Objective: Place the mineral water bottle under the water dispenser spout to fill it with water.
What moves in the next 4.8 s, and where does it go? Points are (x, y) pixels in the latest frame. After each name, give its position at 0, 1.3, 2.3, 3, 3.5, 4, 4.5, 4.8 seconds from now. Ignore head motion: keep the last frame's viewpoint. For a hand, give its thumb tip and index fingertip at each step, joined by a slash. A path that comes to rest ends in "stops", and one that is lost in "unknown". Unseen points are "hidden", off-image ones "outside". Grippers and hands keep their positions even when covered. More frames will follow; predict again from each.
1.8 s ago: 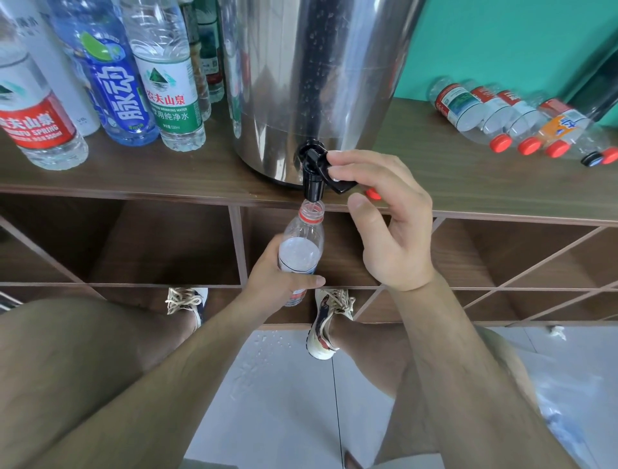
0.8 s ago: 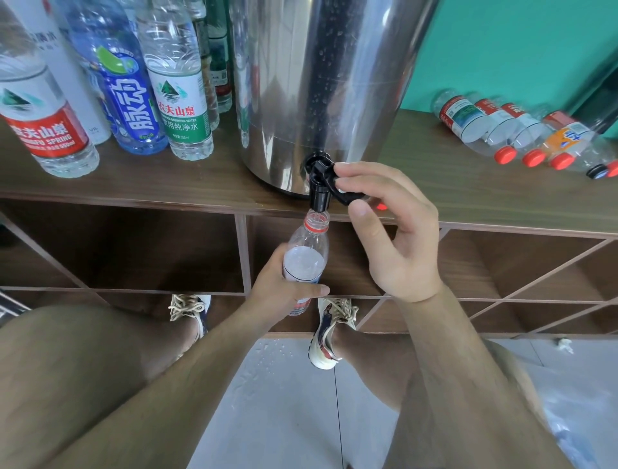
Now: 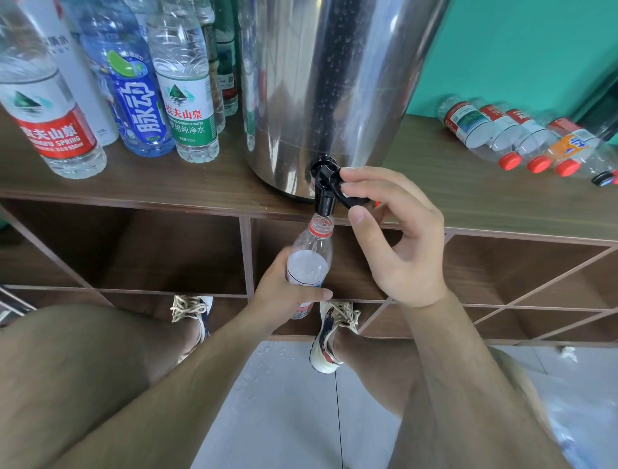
right hand: (357, 206)/(347, 194) (362, 205)/(347, 193) (361, 207)/(347, 193) (360, 207)/(347, 193) (361, 207)/(347, 194) (360, 206)/(346, 189) (370, 201)/(345, 187) (374, 203)/(346, 185)

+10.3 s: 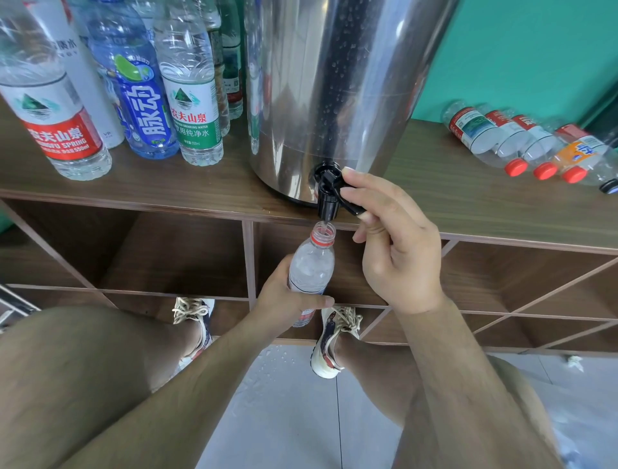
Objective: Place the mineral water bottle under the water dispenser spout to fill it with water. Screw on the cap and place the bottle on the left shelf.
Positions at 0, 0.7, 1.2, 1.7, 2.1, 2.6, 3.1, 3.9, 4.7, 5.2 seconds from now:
clear water bottle with red and white label: (311, 273) (310, 273) (310, 272) (310, 270) (312, 272) (317, 274) (325, 280) (371, 324) (341, 223) (137, 118)
red bottle cap: hidden hidden hidden hidden (390, 208) (371, 234) (356, 245) hidden hidden outside
black dispenser tap lever: (348, 199) (348, 198) (348, 194) (336, 154) stops
left hand: (334, 299)/(312, 257) (334, 298)/(310, 256) (335, 297)/(312, 256) (334, 296)/(313, 257) (337, 300)/(316, 258) (340, 305)/(320, 261) (339, 313)/(325, 273) (375, 366)/(375, 326) (432, 340)/(431, 212) (185, 138)/(120, 72)
right hand: (379, 217)/(348, 193) (383, 221)/(349, 192) (389, 223)/(351, 189) (352, 154)/(342, 123) (377, 208)/(401, 186) (363, 248)/(365, 220) (356, 257)/(348, 234) (427, 247)/(455, 283) unknown

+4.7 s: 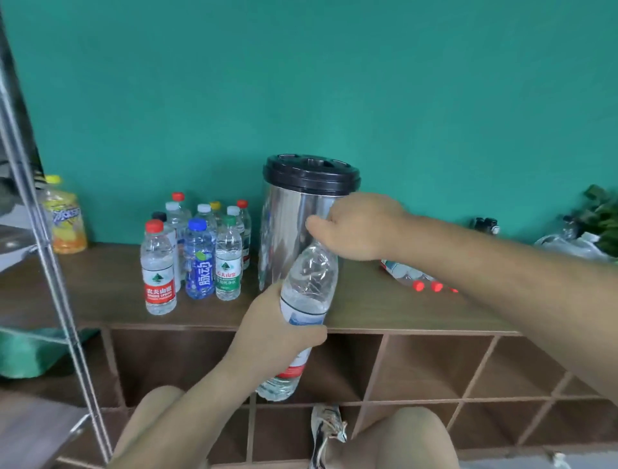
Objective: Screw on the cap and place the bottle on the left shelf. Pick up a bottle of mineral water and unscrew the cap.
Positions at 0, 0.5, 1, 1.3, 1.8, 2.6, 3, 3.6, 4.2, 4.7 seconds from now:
clear water bottle with red and white label: (302, 311) (226, 284) (196, 276) stops
red bottle cap: hidden (231, 218) (191, 234) (189, 230) stops
clear water bottle with red and white label: (398, 271) (398, 271) (398, 271) (398, 271) (398, 271) (398, 271) (398, 271) (399, 280) (319, 287) (268, 296)
red bottle cap: (418, 286) (418, 286) (418, 286) (418, 286) (418, 286) (418, 286) (418, 286) (428, 305) (387, 294) (361, 291)
left hand: (322, 333)/(315, 305) (250, 291)/(229, 271) (211, 286)/(182, 260) (206, 285)/(173, 253) (201, 280)/(189, 253) (408, 304)/(414, 281) (406, 300)/(405, 274) (400, 309)/(402, 275) (332, 306)/(324, 266) (295, 321)/(274, 294)
right hand: (308, 213)/(350, 237) (210, 213)/(248, 227) (177, 239)/(192, 237) (182, 257)/(183, 224) (206, 245)/(207, 224) (416, 307)/(426, 294) (411, 292)/(419, 281) (422, 303)/(427, 298) (393, 266)/(393, 311) (321, 262)/(334, 285)

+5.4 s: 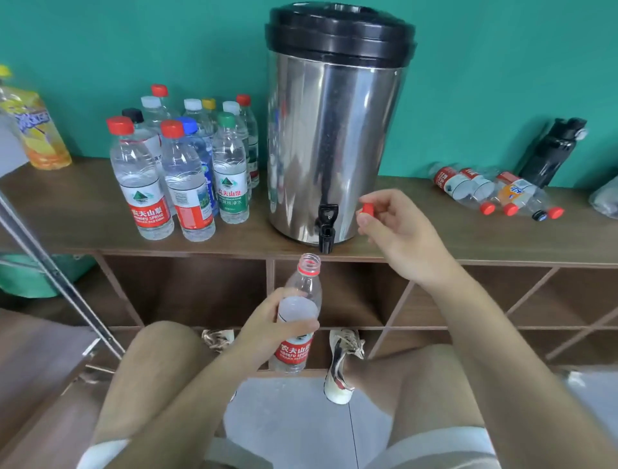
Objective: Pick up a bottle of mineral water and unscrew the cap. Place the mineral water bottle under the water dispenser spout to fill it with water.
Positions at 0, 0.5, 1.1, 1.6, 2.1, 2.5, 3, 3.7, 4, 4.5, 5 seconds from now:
clear water bottle with red and white label: (297, 314) (316, 301) (317, 295) (316, 294) (317, 294) (317, 293) (317, 293) (317, 294) (317, 293) (318, 293) (318, 299)
red bottle cap: (367, 210) (366, 212) (348, 216) (356, 223) (363, 230) (370, 236) (382, 228) (357, 241) stops
black dispenser tap lever: (327, 214) (327, 214) (328, 214) (326, 226) (328, 240) (329, 239) (329, 239) (329, 239) (330, 239) (335, 232) (334, 234)
left hand: (321, 326)/(307, 298) (334, 306)/(317, 285) (336, 299)/(319, 278) (335, 298)/(317, 277) (335, 297)/(318, 274) (335, 298)/(317, 276) (335, 298)/(317, 276) (335, 297)/(316, 274) (336, 295)/(317, 274) (335, 296)/(317, 273) (337, 303)/(318, 282)
right hand: (359, 214)/(360, 202) (364, 203)/(348, 208) (326, 217)/(327, 204) (335, 222)/(336, 223) (325, 247)/(332, 237) (374, 234)/(361, 235) (378, 227)/(373, 218) (368, 221)/(361, 215) (316, 245)/(324, 231) (343, 240)/(333, 229) (341, 241)/(330, 230)

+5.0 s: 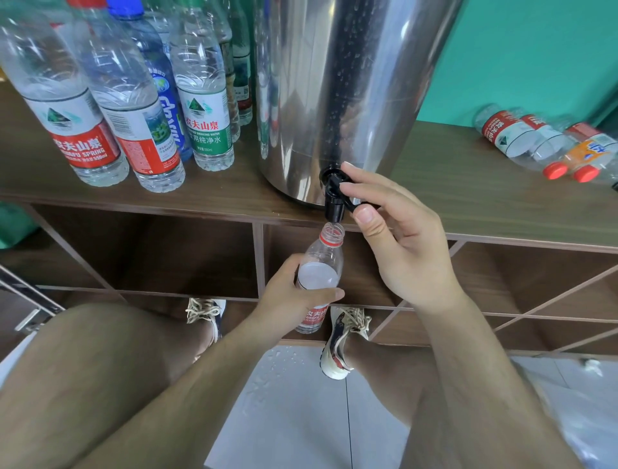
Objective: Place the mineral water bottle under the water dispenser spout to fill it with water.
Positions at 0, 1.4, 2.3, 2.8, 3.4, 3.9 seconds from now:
right hand: (359, 206)/(344, 188) (370, 204)/(348, 190) (361, 216)/(351, 198) stops

